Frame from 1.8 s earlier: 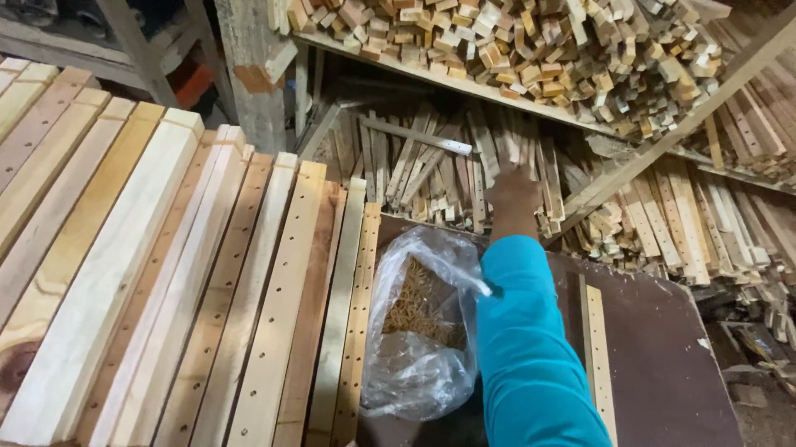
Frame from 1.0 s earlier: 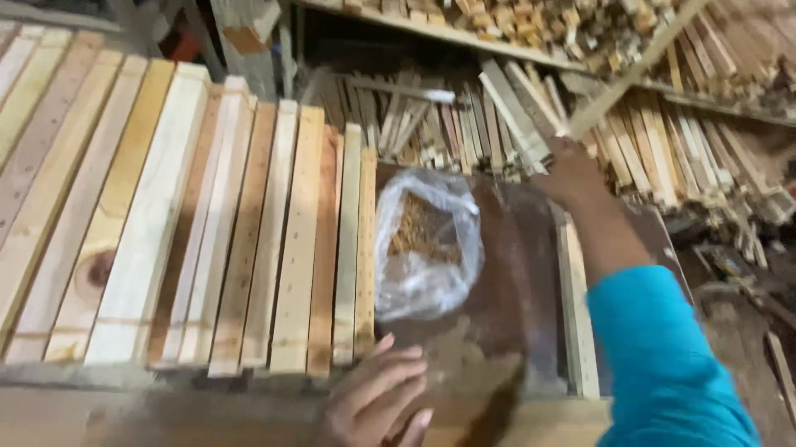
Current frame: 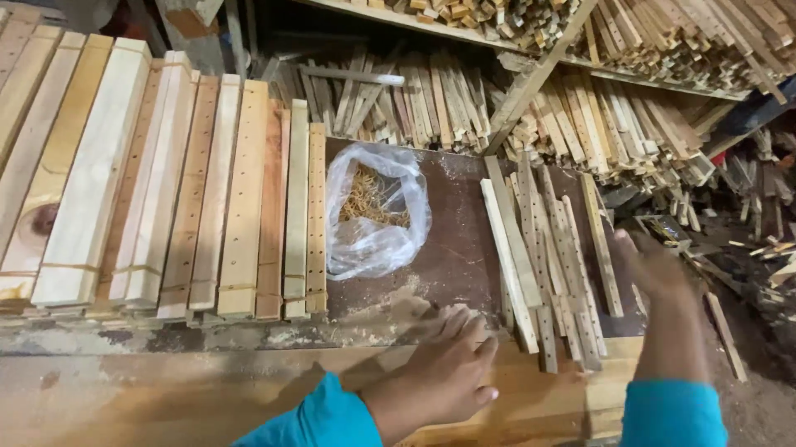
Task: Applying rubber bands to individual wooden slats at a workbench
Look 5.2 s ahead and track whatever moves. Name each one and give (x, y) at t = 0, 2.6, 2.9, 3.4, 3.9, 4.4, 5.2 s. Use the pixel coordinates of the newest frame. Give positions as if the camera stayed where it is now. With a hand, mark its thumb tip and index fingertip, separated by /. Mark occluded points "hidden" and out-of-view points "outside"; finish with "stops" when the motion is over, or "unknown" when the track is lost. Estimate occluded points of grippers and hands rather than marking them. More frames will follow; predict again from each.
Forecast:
bunch of wooden slats: hidden (435, 78) (468, 96) (540, 219) (549, 239) (553, 240) (545, 263)
white drilled wooden slat: (509, 264) (509, 264) (509, 264) (509, 264) (509, 264) (502, 263) (430, 292)
left hand: (493, 394)/(492, 339) (388, 349)/(391, 341) (391, 345)/(391, 336) (487, 349)/(474, 297) (537, 269)/(541, 247) (513, 275)/(494, 252) (439, 286)/(440, 288)
right hand: (617, 233)/(630, 242) (453, 134)/(472, 91) (511, 176)/(522, 110) (548, 322)/(596, 276) (546, 310)/(584, 254) (553, 301)/(571, 267) (546, 308)/(548, 304)

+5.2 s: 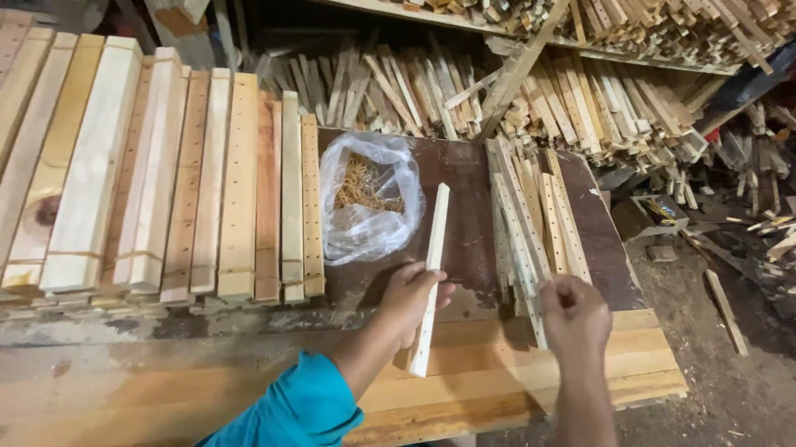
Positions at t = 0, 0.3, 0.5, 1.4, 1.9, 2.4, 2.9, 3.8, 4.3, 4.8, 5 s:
white drilled wooden slat: (430, 279) (423, 274) (426, 271) (424, 256) (386, 265) (380, 266) (363, 276) (367, 284) (356, 275) (374, 325) (378, 347)
pinkish drilled wooden slat: (529, 230) (445, 255) (440, 260) (436, 249) (399, 263) (393, 263) (375, 275) (379, 282) (367, 273) (386, 325) (388, 348)
clear plastic bag of rubber bands: (371, 199) (371, 199) (371, 199) (371, 199) (371, 199) (371, 199) (369, 187) (391, 187) stops
tan rubber band: hidden hidden hidden hidden hidden hidden hidden (421, 185) (421, 198) (425, 205) (422, 224)
left hand: (438, 272)/(440, 275) (426, 276)/(429, 266) (432, 277)/(424, 262) (425, 267)/(422, 248) (404, 236)/(409, 229) (394, 232)/(404, 230) (370, 239)/(374, 252) (365, 246)/(369, 249) (354, 238)/(363, 242) (407, 291)/(408, 299) (409, 286)/(414, 295)
right hand: (544, 290)/(546, 286) (447, 347)/(451, 335) (439, 359)/(440, 350) (428, 360)/(429, 340) (407, 377)/(398, 337) (387, 409)/(407, 334) (391, 207)/(386, 200) (425, 190)/(422, 185) (435, 191)/(431, 181) (433, 201)/(434, 198) (420, 210)/(416, 205)

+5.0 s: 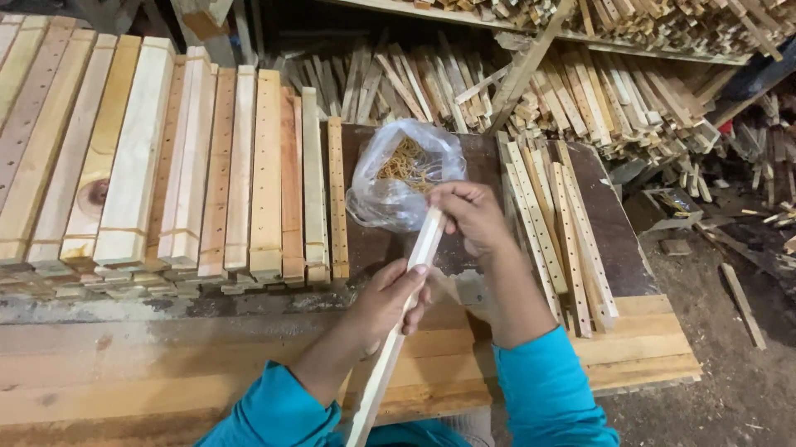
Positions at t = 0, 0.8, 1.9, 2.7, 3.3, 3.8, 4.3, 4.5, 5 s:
white drilled wooden slat: (396, 323) (384, 299) (389, 315) (413, 238) (384, 282) (392, 296) (388, 286) (389, 289) (387, 294)
pinkish drilled wooden slat: (404, 325) (394, 299) (400, 316) (408, 248) (375, 282) (384, 296) stops
tan rubber band: (435, 209) (410, 185) (426, 207) (512, 306) (387, 391) (399, 397) (417, 381) (407, 388) (399, 395)
left hand: (424, 267)/(429, 276) (392, 245)/(408, 249) (416, 262)/(424, 275) (371, 226)/(393, 208) (374, 207)/(390, 223) (381, 222)/(394, 233) (366, 220)/(379, 227) (371, 222)/(386, 232) (388, 220)/(382, 218)
right hand: (433, 195)/(430, 191) (474, 175)/(462, 175) (417, 212)/(415, 184) (506, 310)/(509, 285) (436, 219)/(437, 214) (438, 186)/(435, 181) (433, 188)/(431, 185) (436, 184)/(433, 183) (444, 187)/(442, 182)

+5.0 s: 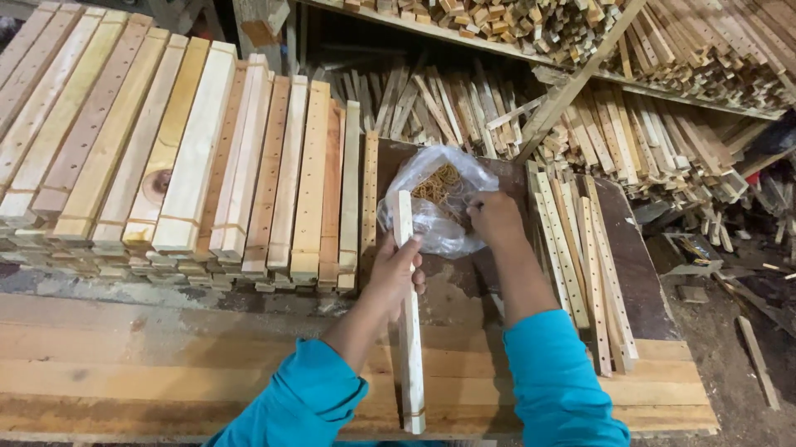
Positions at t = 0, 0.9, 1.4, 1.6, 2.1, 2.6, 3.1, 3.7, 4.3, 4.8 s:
white drilled wooden slat: (410, 310) (407, 321) (406, 318) (409, 317) (415, 324) (408, 305) (403, 208) (365, 206) stops
tan rubber band: (414, 413) (391, 437) (400, 429) (410, 427) (413, 434) (424, 410) (406, 291) (364, 273) stops
tan rubber band: (471, 209) (423, 205) (426, 208) (424, 208) (412, 215) (389, 199) (399, 116) (363, 129) hidden hidden
left hand: (420, 237)/(412, 234) (428, 233)/(435, 240) (417, 227)/(423, 236) (414, 227)/(421, 236) (418, 232)/(426, 243) (399, 221)/(410, 227) (394, 302)/(397, 277) (376, 299)/(383, 303) (440, 317)/(436, 300) (518, 316)/(511, 304)
right hand: (474, 210)/(472, 205) (423, 200)/(426, 183) (450, 188)/(458, 218) (486, 193)/(475, 199) (409, 198)/(411, 189) (407, 274)/(412, 280) (400, 203)/(401, 208) (376, 204)/(383, 216) (548, 256)/(560, 271) (554, 301)/(561, 302)

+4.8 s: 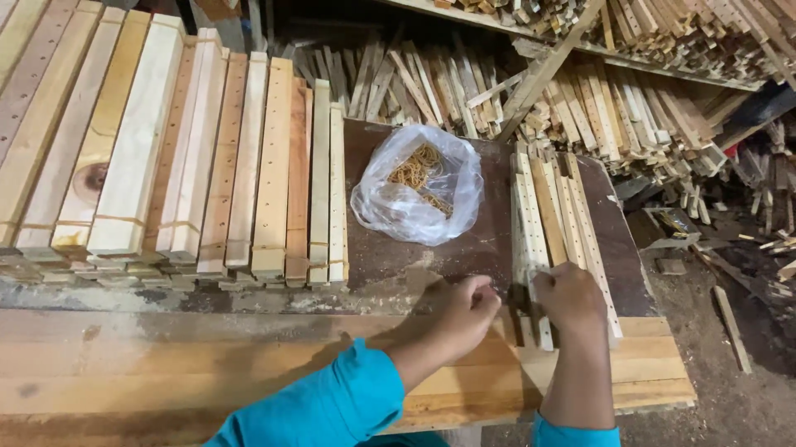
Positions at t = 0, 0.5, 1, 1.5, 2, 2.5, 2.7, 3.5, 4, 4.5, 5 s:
pale yellow drilled wooden slat: (532, 230) (525, 233) (460, 275) (457, 275) (454, 270) (457, 260) (466, 262) (453, 271) (395, 294) (388, 290) (392, 299)
tan drilled wooden slat: hidden (513, 214) (528, 244) (538, 227) (464, 246) (468, 259) (472, 263) (460, 270) (404, 294) (406, 290) (411, 296)
tan rubber band: hidden hidden hidden hidden hidden hidden hidden hidden hidden (442, 195) (439, 233)
left hand: (499, 304)/(492, 291) (480, 274)/(481, 267) (455, 263)/(466, 270) (457, 265)/(460, 265) (454, 256)/(464, 258) (456, 252)/(467, 251) (462, 258)/(473, 254) (463, 251)/(467, 240) (399, 232)/(411, 245) (411, 233)/(407, 244) (425, 247)/(420, 253)
right hand: (536, 286)/(543, 286) (518, 306)/(521, 301) (541, 329)/(550, 317) (543, 303)/(550, 294) (467, 339)/(470, 319) (466, 350)/(464, 325) (463, 347)/(455, 320) (435, 373)/(428, 346) (453, 224)/(449, 217) (449, 200)/(445, 194) (467, 214)/(463, 210)

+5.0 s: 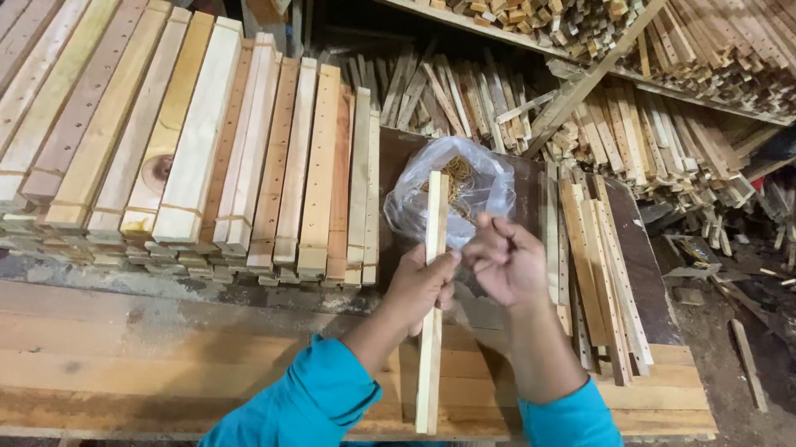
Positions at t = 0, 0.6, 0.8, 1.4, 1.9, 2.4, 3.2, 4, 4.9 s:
pale yellow drilled wooden slat: (429, 302) (433, 321) (432, 313) (442, 310) (440, 311) (443, 299) (413, 275) (431, 302) (420, 308)
tan drilled wooden slat: (439, 302) (443, 324) (442, 315) (450, 312) (448, 313) (448, 309) (405, 279) (425, 302) (414, 308)
tan rubber band: (473, 242) (462, 209) (461, 203) (465, 195) (474, 199) (525, 228) (451, 391) (417, 423) (408, 424)
left hand: (456, 254)/(450, 260) (459, 254)/(469, 265) (460, 250)/(468, 261) (459, 245)/(470, 261) (467, 251)/(470, 281) (451, 234)/(487, 269) (389, 210)/(413, 214) (426, 225)/(450, 256) (421, 223)/(439, 256)
right hand: (502, 225)/(499, 221) (458, 191)/(455, 185) (465, 187)/(460, 190) (505, 192)/(512, 169) (478, 187)/(479, 176) (529, 223)/(522, 204) (454, 384)/(444, 368) (454, 207)/(459, 174) (482, 190)/(477, 176)

